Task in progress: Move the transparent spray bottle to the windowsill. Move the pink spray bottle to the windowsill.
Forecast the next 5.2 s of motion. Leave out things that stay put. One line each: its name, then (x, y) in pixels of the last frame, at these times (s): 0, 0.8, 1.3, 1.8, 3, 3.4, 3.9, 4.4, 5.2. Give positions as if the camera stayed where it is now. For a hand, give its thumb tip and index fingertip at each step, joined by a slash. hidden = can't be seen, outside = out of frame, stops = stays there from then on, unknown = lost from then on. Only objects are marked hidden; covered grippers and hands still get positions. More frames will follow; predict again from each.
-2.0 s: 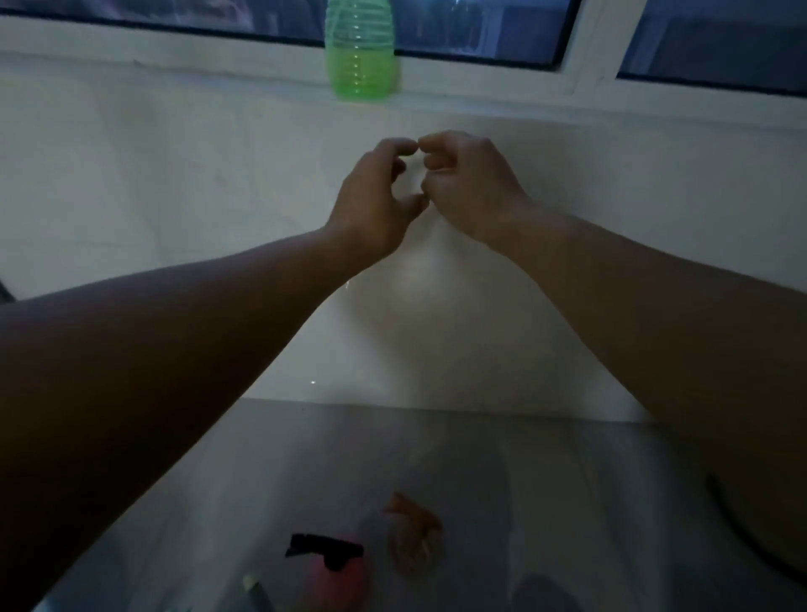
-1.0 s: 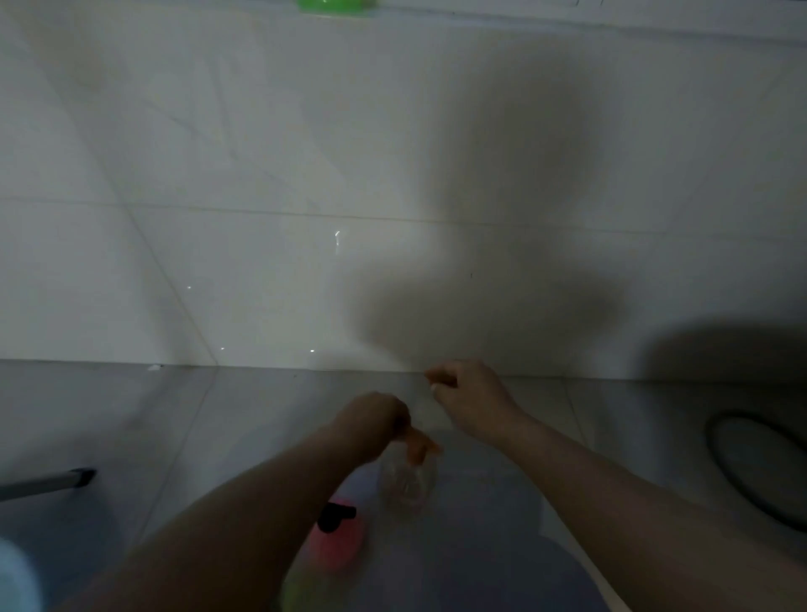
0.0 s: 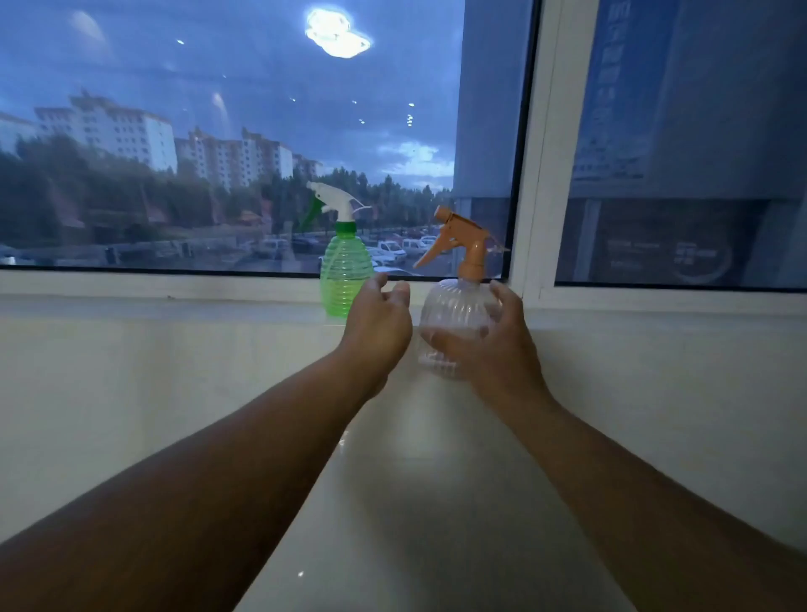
clear spray bottle with orange trigger: (458, 309) (432, 270) stops
pink spray bottle with black trigger: hidden hidden hidden hidden outside outside (436, 483) (529, 265) (524, 263)
left hand: (405, 286)/(387, 273) (403, 313)/(407, 300) (389, 315)/(393, 292) (370, 381)/(385, 345) outside outside (418, 403)/(420, 393) (483, 347)/(493, 306) (516, 322)/(507, 288)
right hand: (423, 329)/(485, 278) (414, 289)/(451, 244) (423, 288)/(478, 239) (390, 369)/(423, 320) outside outside (405, 549)/(463, 451) (494, 300)/(561, 242) (492, 291)/(550, 256)

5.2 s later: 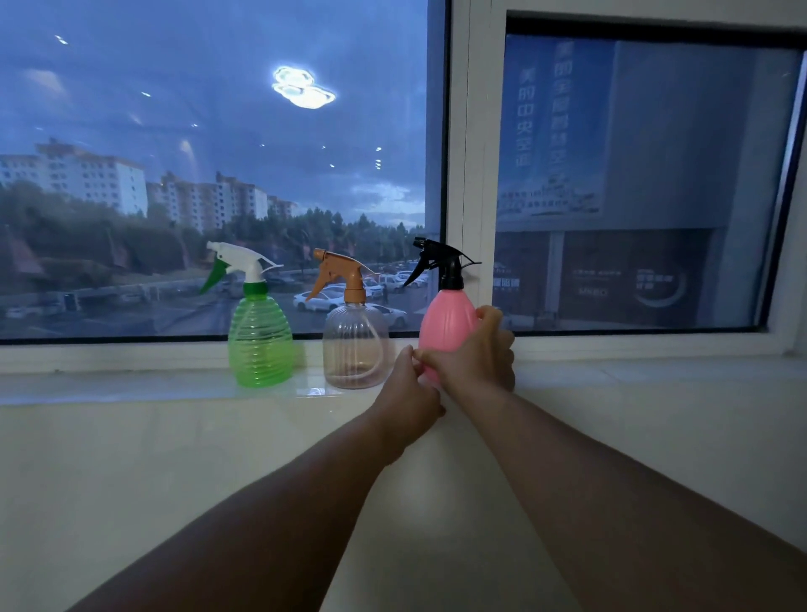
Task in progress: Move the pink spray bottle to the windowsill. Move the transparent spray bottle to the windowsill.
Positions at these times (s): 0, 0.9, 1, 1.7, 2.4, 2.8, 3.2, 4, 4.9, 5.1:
clear yellowish spray bottle with grey and yellow trigger: outside outside outside outside outside outside (388, 512) (546, 309) (525, 317) (525, 319)
left hand: (442, 389)/(432, 351) (349, 468)/(369, 407) (321, 500)/(338, 435) outside outside outside (338, 430)/(327, 413) (539, 406)/(528, 345) (528, 386)/(536, 349) (506, 392)/(501, 346)
right hand: (418, 354)/(478, 313) (366, 417)/(369, 376) (343, 456)/(346, 412) outside outside outside (328, 561)/(420, 474) (523, 326)/(568, 302) (520, 336)/(555, 311) (523, 338)/(567, 313)

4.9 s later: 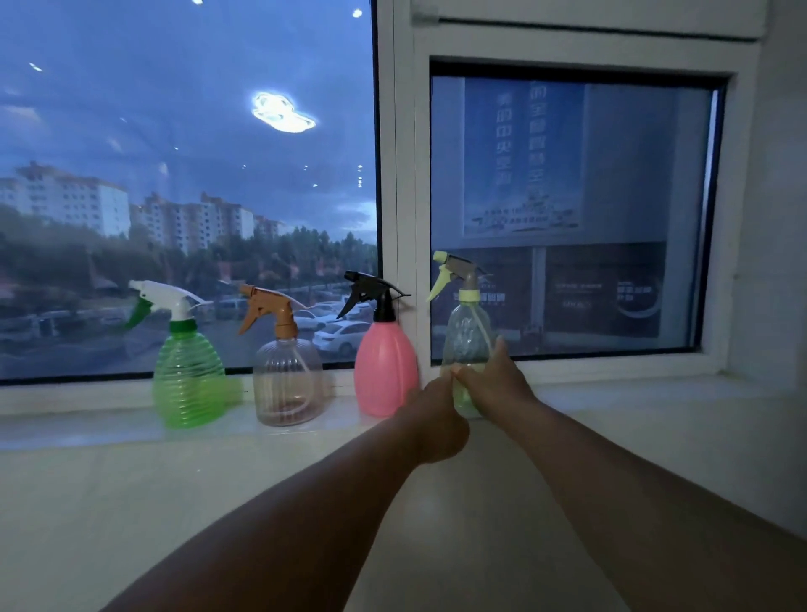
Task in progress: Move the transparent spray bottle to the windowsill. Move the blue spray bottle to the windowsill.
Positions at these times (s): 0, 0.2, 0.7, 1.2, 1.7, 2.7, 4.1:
blue spray bottle with grey trigger head: hidden hidden hidden hidden hidden outside (562, 359)
left hand: (454, 419)/(465, 380) (433, 425)/(433, 377) (347, 468)/(363, 408) outside/(170, 598) outside outside (537, 450)/(542, 382)
right hand: (453, 365)/(491, 339) (453, 369)/(499, 342) (360, 428)/(390, 395) outside/(186, 559) outside outside (522, 384)/(576, 357)

